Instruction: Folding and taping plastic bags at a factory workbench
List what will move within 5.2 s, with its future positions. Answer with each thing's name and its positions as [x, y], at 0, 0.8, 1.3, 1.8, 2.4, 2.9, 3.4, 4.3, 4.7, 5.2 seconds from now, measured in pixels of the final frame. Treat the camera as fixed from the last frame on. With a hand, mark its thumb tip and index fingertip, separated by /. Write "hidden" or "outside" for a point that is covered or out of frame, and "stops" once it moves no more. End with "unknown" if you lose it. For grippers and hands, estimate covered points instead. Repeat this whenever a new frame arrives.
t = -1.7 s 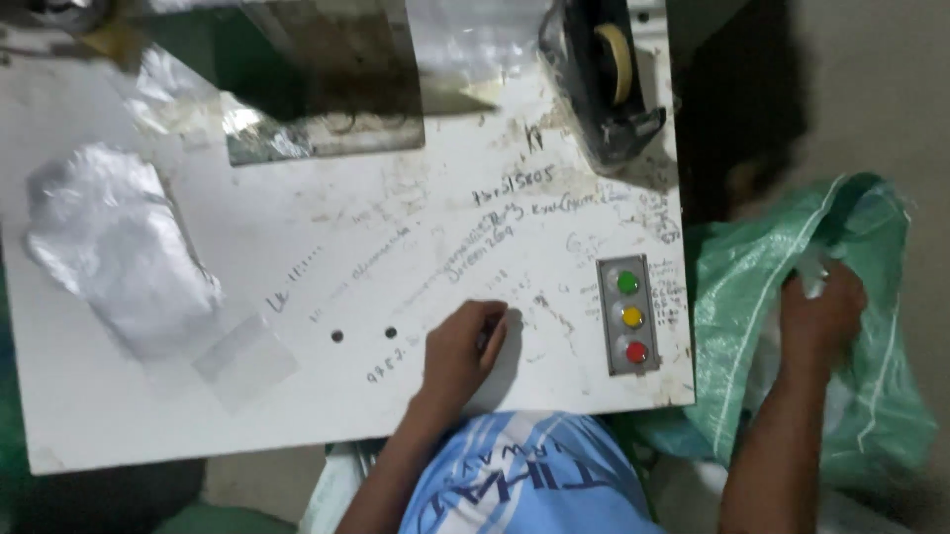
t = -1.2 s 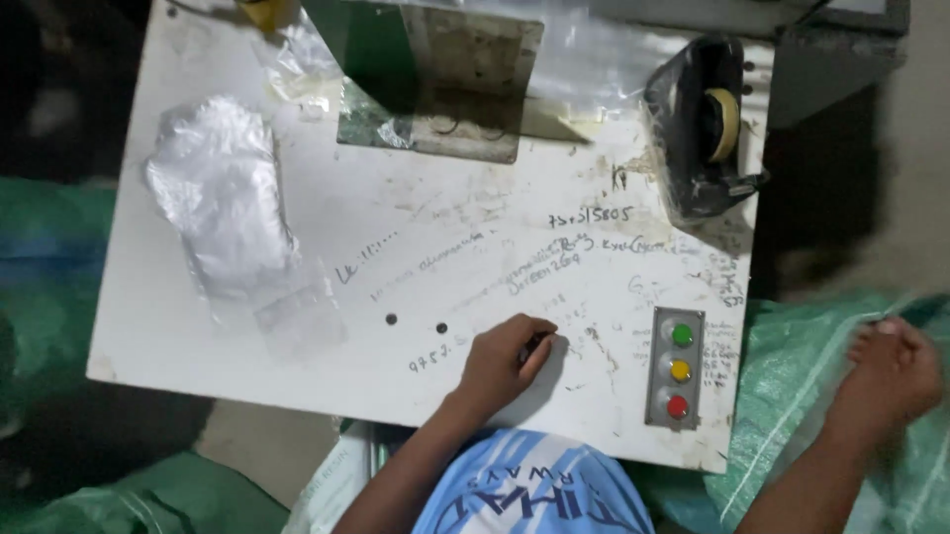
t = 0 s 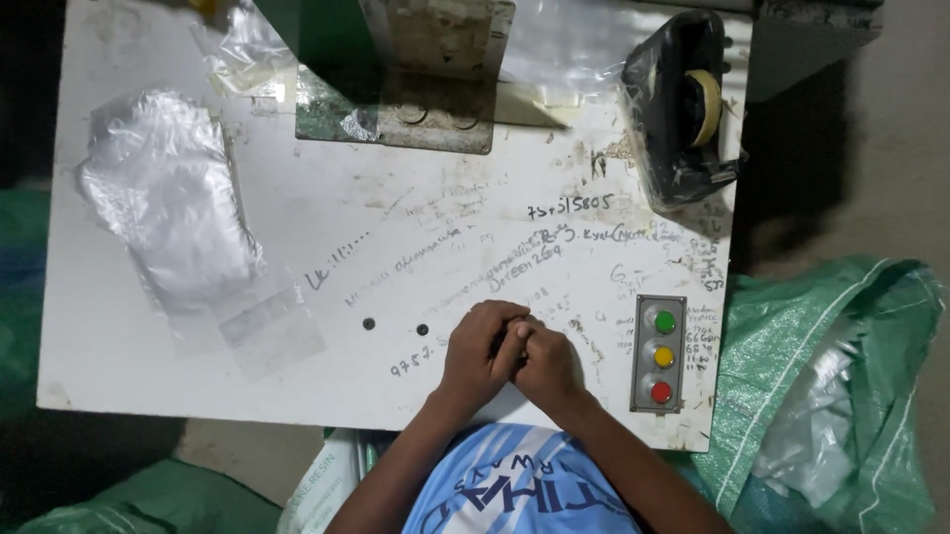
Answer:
bundle of clear plastic bags: [564, 47] [564, 47] [564, 47] [564, 47] [564, 47] [547, 32] [578, 243] [535, 446] [534, 435] [540, 397]
bundle of clear plastic bags: [245, 47] [245, 47] [245, 47] [245, 47] [245, 47] [254, 32] [429, 308] [431, 273] stops
left hand: [526, 324]/[529, 310] [527, 323]/[527, 312] [524, 322]/[525, 310] [522, 323]/[522, 311] [196, 50]/[231, 61] [135, 8]/[132, 29] [405, 267]/[400, 232] [457, 474]/[475, 469] [502, 411]/[475, 454] [522, 405]/[523, 355]
right hand: [517, 326]/[518, 359] [520, 322]/[514, 362] [520, 321]/[513, 361] [516, 323]/[512, 360] [649, 88]/[624, 101] [535, 33]/[546, 29] [598, 299]/[635, 302] [563, 479]/[549, 431] [538, 459]/[531, 435] [533, 412]/[543, 375]

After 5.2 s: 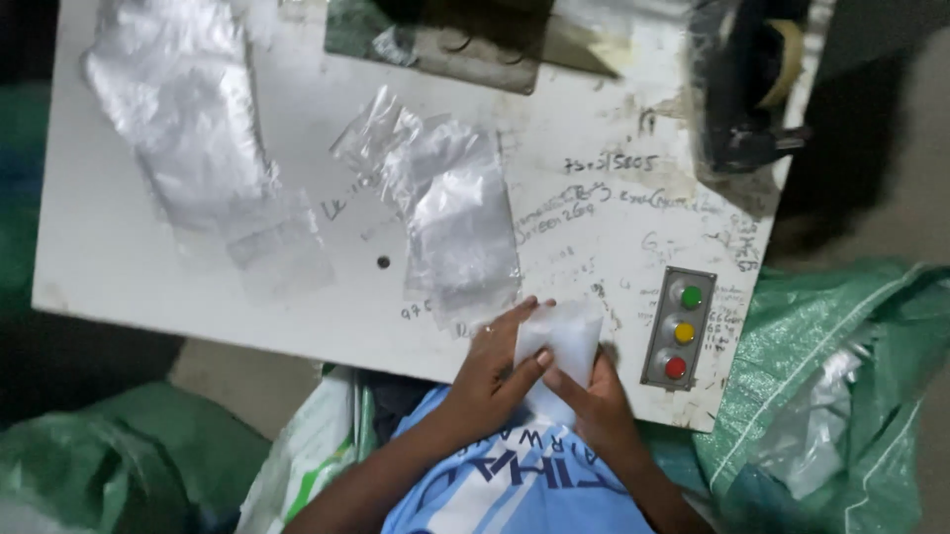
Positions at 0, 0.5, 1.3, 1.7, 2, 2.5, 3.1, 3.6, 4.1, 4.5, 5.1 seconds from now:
bundle of clear plastic bags: [558, 353] [578, 323] [518, 326] [515, 350] [553, 335] [589, 278] [577, 302] [583, 331] [583, 344] [577, 358] [575, 358]
small clear plastic bag: [282, 252] [275, 254] [463, 299] [495, 298] [518, 286] [571, 272] hidden hidden hidden hidden hidden
left hand: [544, 356]/[548, 306] [300, 285]/[296, 286] [489, 304]/[495, 314] [504, 284]/[503, 300] [549, 309]/[545, 302] [594, 320]/[602, 298] [583, 279]/[595, 252] [575, 310]/[582, 298] [576, 330]/[578, 305] [573, 325]/[567, 314] [573, 320]/[557, 316]
right hand: [549, 368]/[560, 333] [568, 333]/[572, 310] [513, 333]/[517, 317] [527, 338]/[509, 322] [558, 300]/[575, 256] [647, 292]/[634, 276] [624, 283]/[620, 243] [580, 353]/[630, 285] [597, 342]/[606, 302] [593, 341]/[597, 295] [595, 329]/[592, 320]

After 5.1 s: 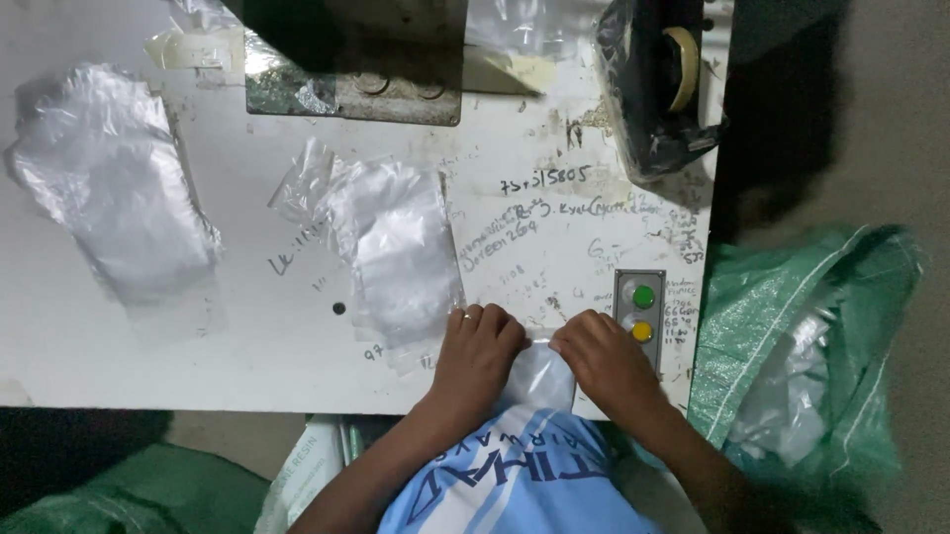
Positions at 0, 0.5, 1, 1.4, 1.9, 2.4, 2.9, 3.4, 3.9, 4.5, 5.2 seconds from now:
bundle of clear plastic bags: [537, 377] [521, 356] [492, 280] [506, 279] [555, 338] [584, 232] stops
bundle of clear plastic bags: [401, 252] [401, 252] [401, 252] [401, 252] [401, 252] [406, 246] [469, 395] [497, 405] [495, 416] [510, 306] [516, 339]
left hand: [528, 341]/[514, 339] [518, 345]/[505, 343] [507, 334]/[507, 339] [537, 342]/[531, 339] [534, 317]/[519, 309] [390, 243]/[301, 212] [437, 410]/[432, 373] [463, 431]/[446, 459] [464, 386]/[445, 429] [492, 363]/[446, 307] [159, 281]/[131, 290]
right hand: [551, 347]/[549, 337] [627, 274]/[629, 249] [709, 163]/[715, 186] [591, 299]/[596, 322] [552, 345]/[558, 322] [483, 344]/[489, 304] [517, 393]/[506, 286] [548, 413]/[539, 375] [518, 425]/[492, 416] [520, 337]/[522, 302] [516, 347]/[520, 303]

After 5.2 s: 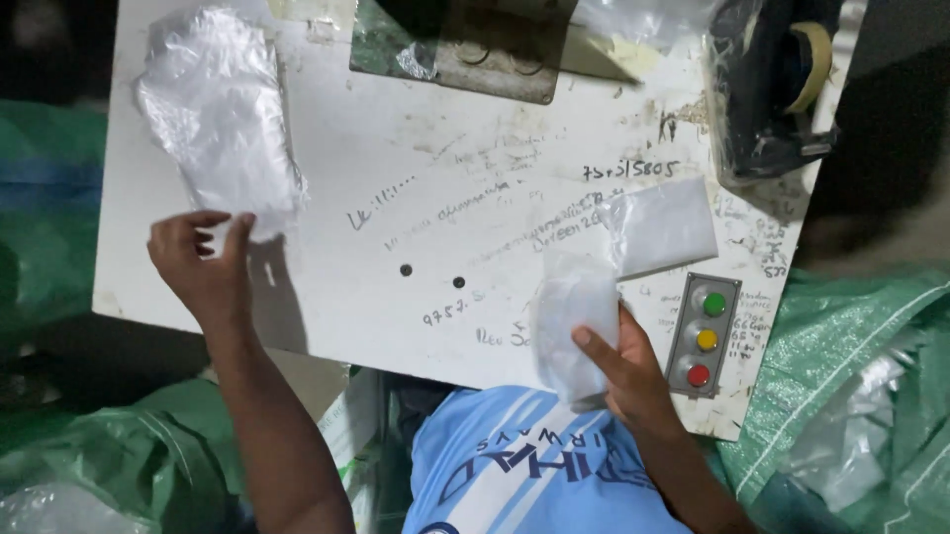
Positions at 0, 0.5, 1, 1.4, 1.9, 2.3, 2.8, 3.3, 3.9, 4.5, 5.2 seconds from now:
bundle of clear plastic bags: [576, 323] [605, 325] [568, 321] [526, 308] [530, 338] [499, 304] [512, 316] [507, 308] [528, 350] [522, 351] [503, 294]
small clear plastic bag: [245, 215] [266, 145] [324, 188] [488, 288] [502, 287] [499, 302] hidden hidden hidden hidden hidden
left hand: [248, 217]/[224, 222] [235, 163]/[247, 180] [352, 219]/[352, 247] [453, 262]/[480, 287] [540, 312]/[532, 304] [579, 326]/[569, 321] [508, 306]/[499, 290] [502, 298]/[492, 287] [518, 328]/[514, 317] [522, 334]/[513, 320] [522, 330]/[515, 331]
right hand: [580, 329]/[585, 289] [606, 327]/[615, 295] [565, 325]/[564, 312] [526, 315]/[532, 299] [540, 314]/[562, 259] [561, 330]/[532, 323] [531, 304]/[530, 285] [515, 377]/[502, 332] [541, 331]/[545, 316] [604, 280]/[595, 314] [802, 188]/[801, 203]

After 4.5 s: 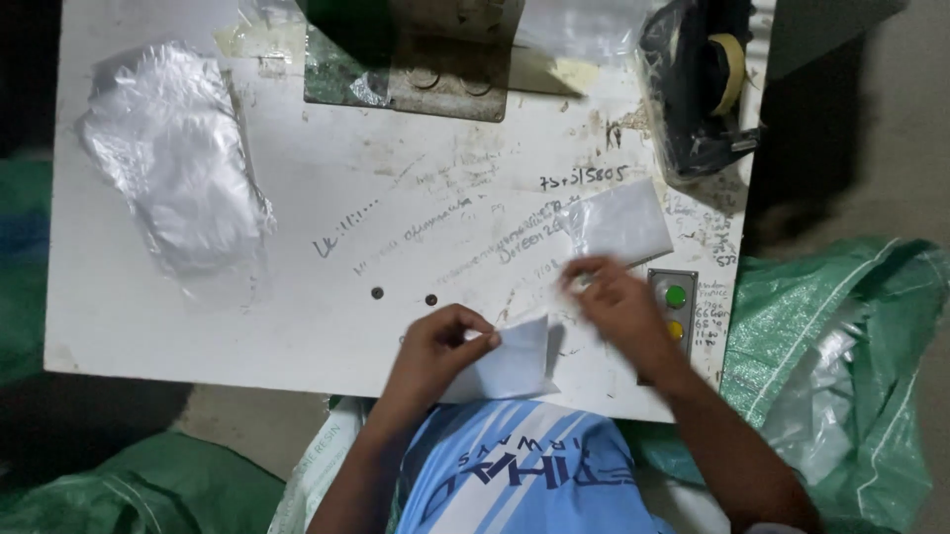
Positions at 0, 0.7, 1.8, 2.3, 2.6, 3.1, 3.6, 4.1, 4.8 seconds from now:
bundle of clear plastic bags: [619, 225] [619, 225] [615, 242] [881, 279] hidden hidden hidden hidden hidden
bundle of clear plastic bags: [502, 360] [477, 306] [607, 228] [887, 264] hidden hidden hidden hidden hidden
left hand: [500, 343]/[490, 330] [499, 339]/[492, 340] [493, 293]/[488, 288] [512, 297]/[488, 250] [515, 299]/[493, 248] [502, 289]/[470, 245] stops
right hand: [573, 283]/[568, 317] [742, 184]/[743, 198] [604, 228]/[599, 196] [902, 291]/[914, 299] [813, 358]/[821, 347] [471, 242]/[486, 187] [492, 220]/[514, 174] stops

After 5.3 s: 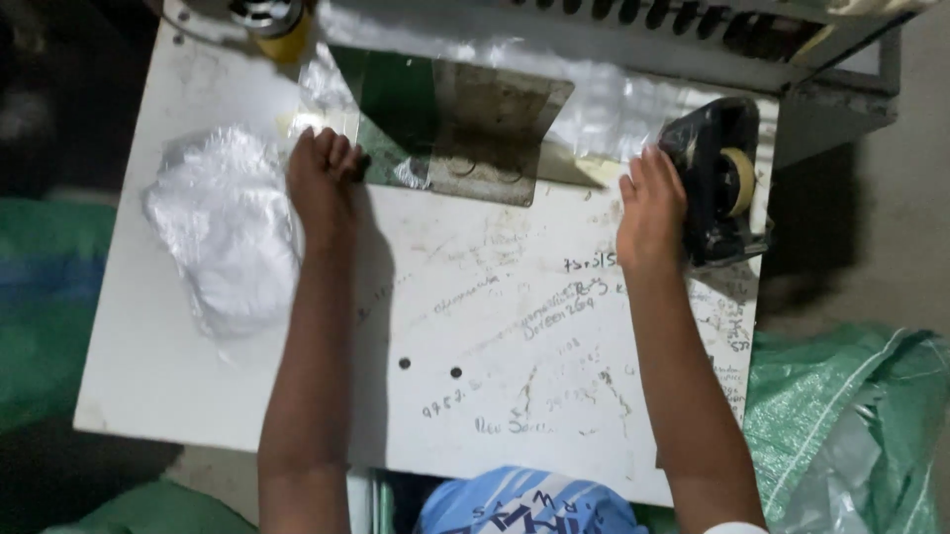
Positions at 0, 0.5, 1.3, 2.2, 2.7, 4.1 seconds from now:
bundle of clear plastic bags: [612, 111] [586, 97] [631, 332] [557, 469] [557, 423] [590, 417]
bundle of clear plastic bags: [330, 71] [341, 38] [435, 290] [447, 300] stops
left hand: [302, 124]/[316, 163] [315, 21]/[266, 12] [534, 332]/[500, 267] [536, 450]/[509, 497] [549, 434]/[558, 413] [339, 304]/[336, 311]
right hand: [653, 150]/[656, 146] [569, 123]/[595, 110] [624, 372]/[647, 349] outside/[548, 454] [541, 444]/[554, 416] [576, 421]/[583, 393]

